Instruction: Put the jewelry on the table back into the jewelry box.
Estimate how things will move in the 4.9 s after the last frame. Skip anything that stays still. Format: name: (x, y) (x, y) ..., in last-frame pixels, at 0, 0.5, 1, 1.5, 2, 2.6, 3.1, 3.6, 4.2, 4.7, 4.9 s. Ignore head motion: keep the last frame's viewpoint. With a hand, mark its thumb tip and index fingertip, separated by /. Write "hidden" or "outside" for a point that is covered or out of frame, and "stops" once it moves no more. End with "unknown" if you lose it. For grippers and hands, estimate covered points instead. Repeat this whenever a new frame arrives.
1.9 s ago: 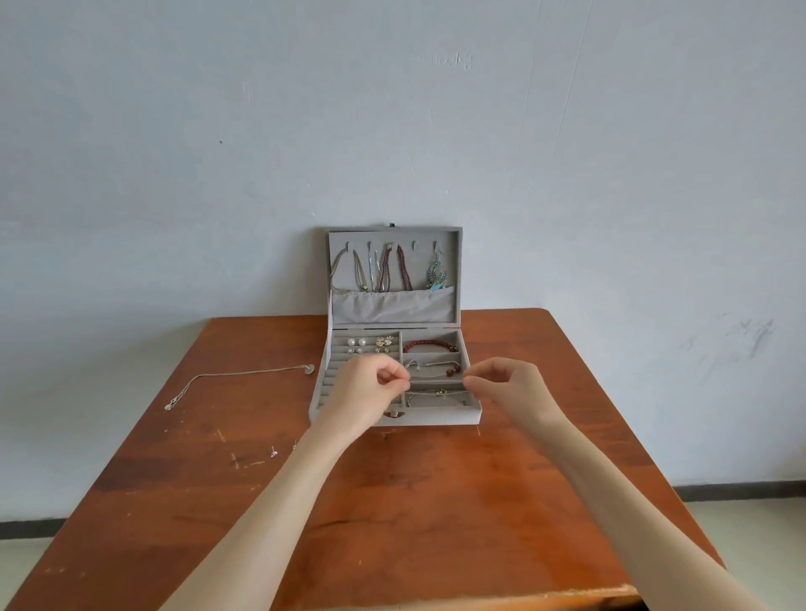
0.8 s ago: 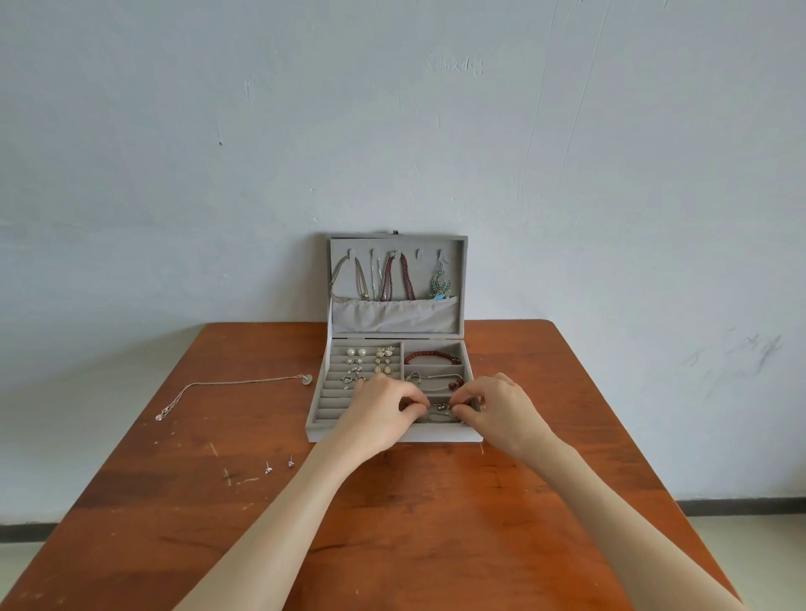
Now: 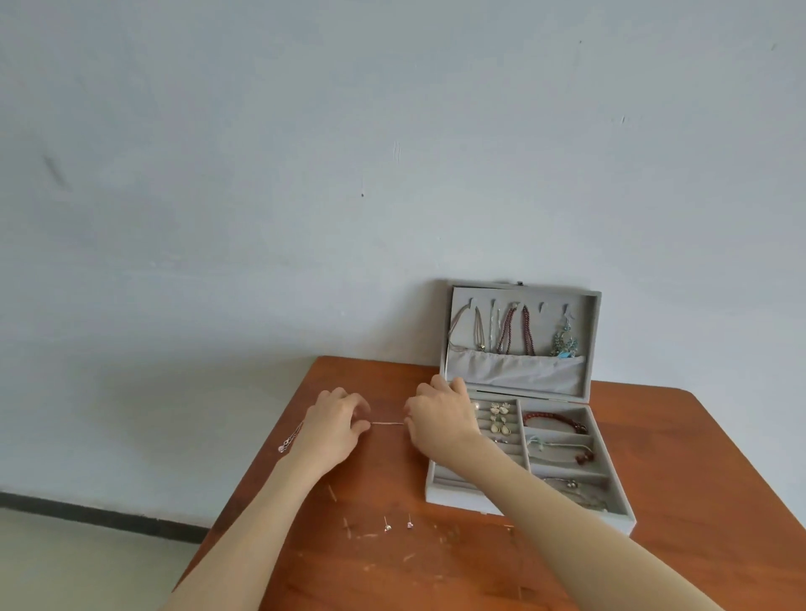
silver necklace with round pendant: (378, 423) (384, 407) (440, 362) (581, 421) (729, 450) (701, 427) (697, 428) (687, 408) stops
left hand: (370, 415)/(371, 406) (373, 389)/(377, 403) (440, 340)/(440, 353) (578, 379)/(570, 381) (721, 415)/(697, 414) (685, 397)/(671, 399) (687, 390)/(670, 392) (677, 414)/(672, 391) (432, 482)/(444, 456) (395, 525)/(397, 513) (391, 522)/(394, 522)
right hand: (411, 405)/(411, 401) (397, 415)/(408, 399) (419, 403)/(404, 389) (621, 432)/(578, 439) (785, 516)/(756, 503) (747, 465)/(738, 465) (747, 469)/(741, 471) (760, 447)/(748, 426) (483, 511)/(472, 478) (406, 524)/(399, 510) (410, 514)/(401, 508)

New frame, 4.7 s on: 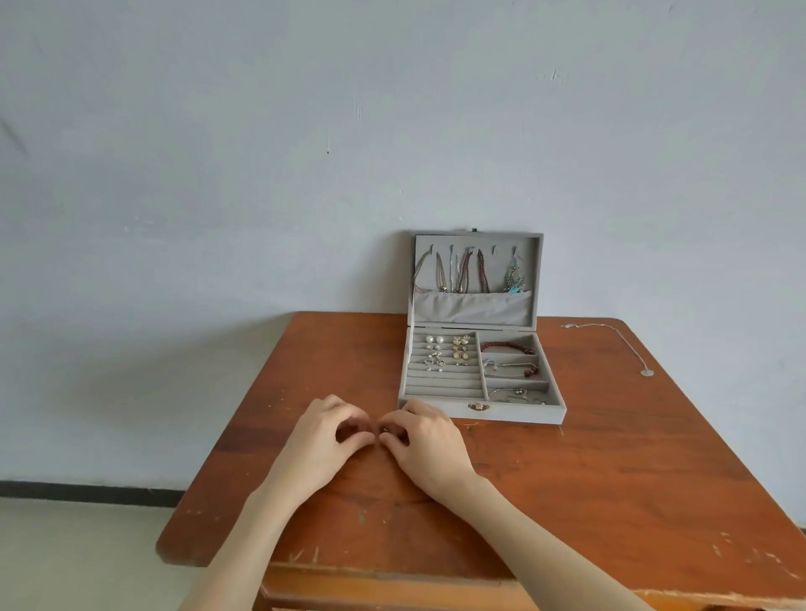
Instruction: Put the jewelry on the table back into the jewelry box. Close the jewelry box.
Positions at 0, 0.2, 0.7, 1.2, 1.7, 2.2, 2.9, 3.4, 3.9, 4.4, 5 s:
small stud earring: hidden (370, 432) (367, 432) (363, 424) (579, 415) (649, 386) stops
small stud earring: hidden (381, 429) (392, 427) (397, 426) (623, 399) (674, 385) hidden hidden hidden hidden (679, 395)
gray jewelry box with hinged lid: (475, 328) (475, 328) (475, 328) (475, 328) (475, 328) (475, 328) (475, 328) (475, 328) (471, 329) (479, 333) (474, 365)
left hand: (373, 430)/(375, 422) (370, 430)/(372, 429) (365, 428)/(367, 433) (362, 424)/(368, 419) (577, 409)/(580, 413) (647, 382)/(651, 386) (643, 375)/(639, 365) (477, 266)/(473, 234) (441, 262)/(446, 231) (416, 294)/(448, 267) (419, 401)/(446, 383)
right hand: (382, 427)/(376, 420) (385, 420)/(378, 418) (395, 417)/(395, 400) (401, 417)/(403, 418) (619, 405)/(619, 408) (664, 387)/(661, 392) (669, 376)/(661, 374) (539, 273)/(537, 255) (500, 237)/(501, 231) (521, 274)/(516, 266) (520, 401)/(509, 381)

